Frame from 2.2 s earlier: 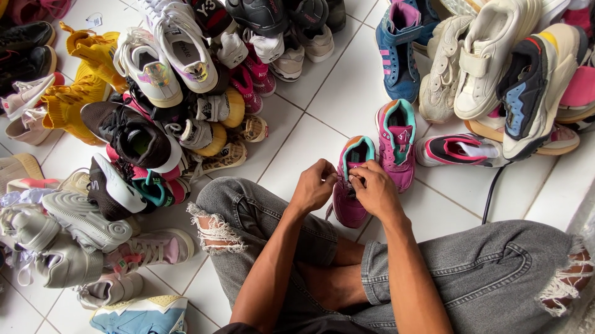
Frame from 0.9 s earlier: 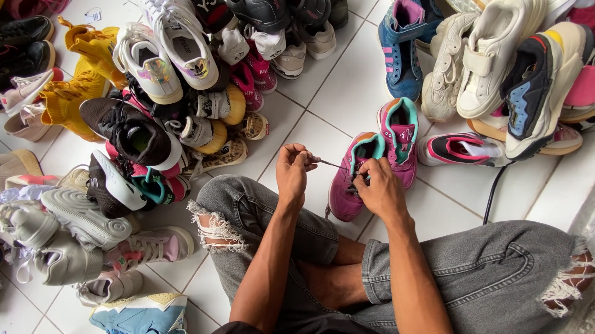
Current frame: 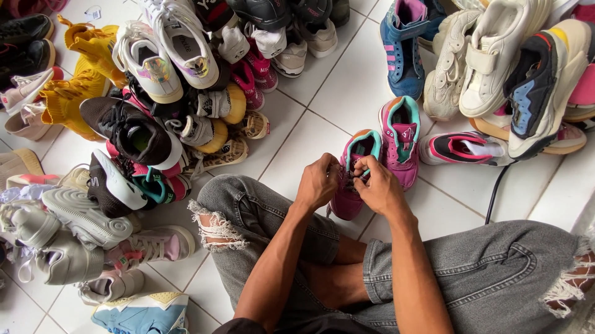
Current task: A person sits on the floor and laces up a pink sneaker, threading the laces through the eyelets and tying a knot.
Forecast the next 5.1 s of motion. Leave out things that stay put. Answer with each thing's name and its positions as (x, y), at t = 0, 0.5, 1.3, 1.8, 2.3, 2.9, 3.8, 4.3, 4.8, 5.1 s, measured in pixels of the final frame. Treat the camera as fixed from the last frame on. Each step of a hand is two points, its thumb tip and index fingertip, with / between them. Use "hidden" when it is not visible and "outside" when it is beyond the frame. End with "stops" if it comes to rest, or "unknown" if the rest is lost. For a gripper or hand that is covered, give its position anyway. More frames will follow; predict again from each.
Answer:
pink sneaker with teal lining: (354, 173) (354, 173) (351, 180) (351, 181) (350, 182) (350, 184) (345, 174) (343, 170) stops
left hand: (337, 168)/(338, 167) (342, 165)/(341, 161) (340, 160)/(337, 175) (341, 173)/(343, 171) (322, 159)/(325, 159) (338, 163)/(335, 164) (329, 169)/(330, 167) (327, 168)/(329, 166) (355, 182)/(363, 175) (339, 165)/(343, 162)
right hand: (356, 183)/(359, 169) (359, 165)/(363, 151) (357, 172)/(359, 168) (351, 172)/(355, 171) (350, 173)/(355, 178) (348, 174)/(357, 181) (359, 185)/(367, 185) (365, 181)/(368, 182) (366, 185)/(361, 182) (378, 188)/(377, 191)

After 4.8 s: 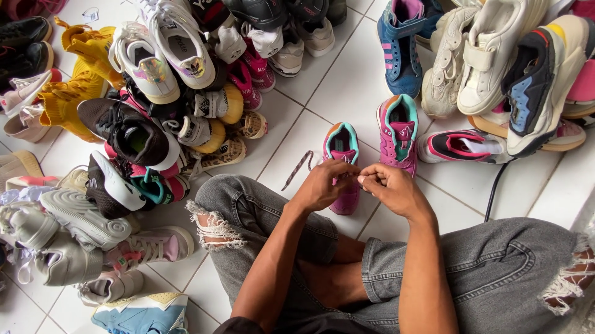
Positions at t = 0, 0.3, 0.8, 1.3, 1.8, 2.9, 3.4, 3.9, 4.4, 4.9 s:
purple patterned shoelace: (342, 175) (352, 168) (350, 179) (344, 173) (344, 176) (339, 170) stops
left hand: (353, 180)/(361, 173) (337, 163)/(341, 160) (338, 167)/(341, 168) (329, 170)/(329, 167) (336, 180)/(336, 176) (334, 169)/(335, 165) (342, 170)/(343, 166) (344, 172)/(345, 171) stops
right hand: (364, 183)/(359, 180) (376, 186)/(375, 189) (376, 187)/(375, 199) (366, 184)/(361, 187) (361, 183)/(355, 185) (354, 164)/(354, 169) (350, 166)/(353, 167) (349, 166)/(349, 165) (354, 167)/(355, 166) (356, 168)/(356, 167)

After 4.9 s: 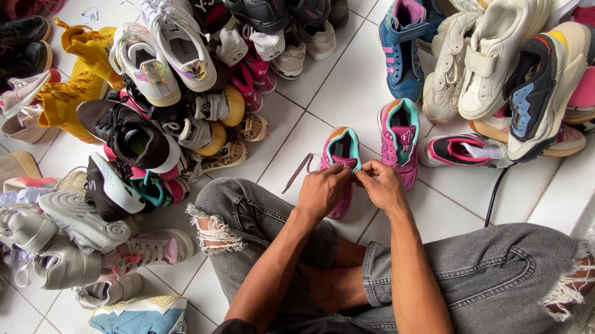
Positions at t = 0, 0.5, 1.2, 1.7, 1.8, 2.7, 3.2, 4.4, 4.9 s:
pink sneaker with teal lining: (340, 173) (338, 175) (337, 176) (344, 173) (352, 175) (340, 166) (344, 175) stops
purple patterned shoelace: (341, 174) (340, 175) (346, 178) (354, 172) (356, 173) (346, 171) (349, 179) (340, 179) (342, 180)
left hand: (342, 180)/(348, 177) (342, 178)/(350, 176) (342, 179)/(344, 175) (331, 170)/(337, 165) (334, 168)/(338, 159) (337, 176)/(343, 154) (342, 179)/(351, 162) (331, 170)/(332, 163) (330, 171)/(330, 168)
right hand: (355, 174)/(355, 172) (356, 173)/(355, 173) (355, 177)/(354, 172) (409, 158)/(407, 160) (412, 156)/(411, 157) (361, 178)/(365, 189) (366, 158)/(377, 170) (352, 188)/(354, 188) (357, 180)/(362, 182)

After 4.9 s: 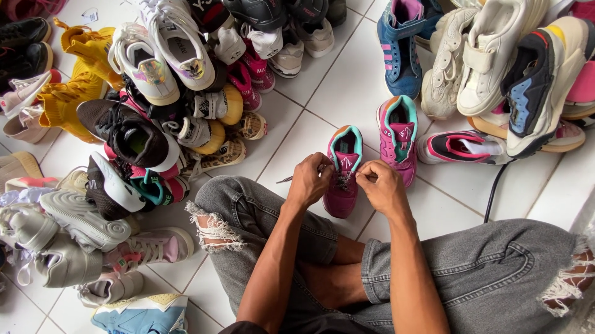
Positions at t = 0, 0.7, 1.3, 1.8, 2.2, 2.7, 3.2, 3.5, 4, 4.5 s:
purple patterned shoelace: (342, 177) (344, 174) (343, 173) (347, 176) (354, 183) (338, 170) (340, 167) (343, 171) (348, 172) (345, 167)
left hand: (330, 168)/(330, 166) (334, 167)/(334, 162) (332, 166)/(333, 160) (349, 175)/(347, 161) (349, 173)/(354, 165) (332, 158)/(336, 150) (306, 146)/(310, 149) (342, 165)/(346, 162) (371, 196)/(374, 196) (340, 158)/(332, 156)
right hand: (357, 178)/(362, 180) (361, 173)/(362, 175) (360, 172)/(360, 174) (359, 184)/(354, 186) (360, 181)/(352, 182) (344, 164)/(338, 159) (376, 183)/(375, 184) (357, 163)/(355, 153) (379, 149)/(378, 143) (357, 164)/(355, 158)

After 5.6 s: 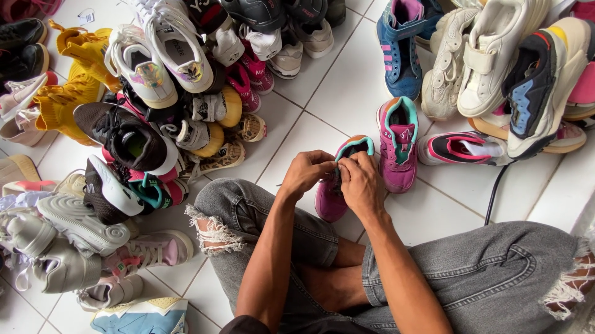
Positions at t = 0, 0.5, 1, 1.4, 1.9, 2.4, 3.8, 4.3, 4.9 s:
purple patterned shoelace: (337, 174) (336, 174) (325, 166) (335, 174) (324, 169) (337, 179) (331, 184) stops
left hand: (335, 165)/(336, 162) (327, 160)/(329, 161) (284, 137)/(286, 135) (330, 167)/(328, 164) (298, 147)/(301, 150) (324, 166)/(319, 171) (315, 173)/(322, 170) (314, 172)/(321, 169) (309, 169)/(310, 162)
right hand: (341, 167)/(341, 164) (345, 171)/(349, 160) (348, 172)/(354, 158) (346, 176)/(352, 158) (346, 177)/(351, 158) (344, 183)/(349, 156) (350, 173)/(350, 159) (340, 177)/(348, 160) (346, 171)/(348, 161)

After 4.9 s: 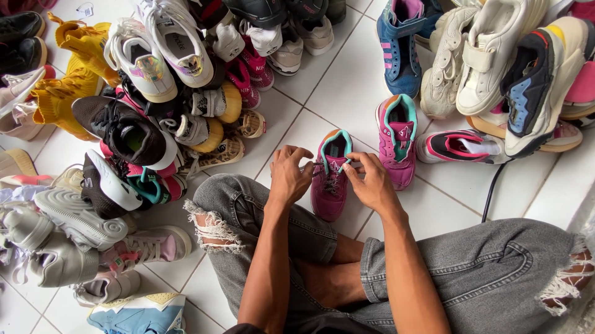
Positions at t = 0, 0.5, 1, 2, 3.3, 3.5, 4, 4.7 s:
purple patterned shoelace: (330, 180) (331, 177) (334, 175) (334, 181) (333, 172) (333, 172) (335, 170) (348, 171)
left hand: (309, 165)/(311, 159) (344, 198)/(346, 200) (345, 188)/(349, 194) (342, 190)/(345, 184) (336, 168)/(339, 168) (336, 170)/(341, 169) (337, 172)/(344, 170) (332, 166)/(336, 157)
right hand: (346, 168)/(349, 157) (341, 173)/(342, 179) (356, 183)/(353, 188) (352, 190)/(350, 196) (347, 169)/(349, 172) (352, 171)/(350, 172) (350, 171)/(347, 167) (369, 174)/(365, 177)

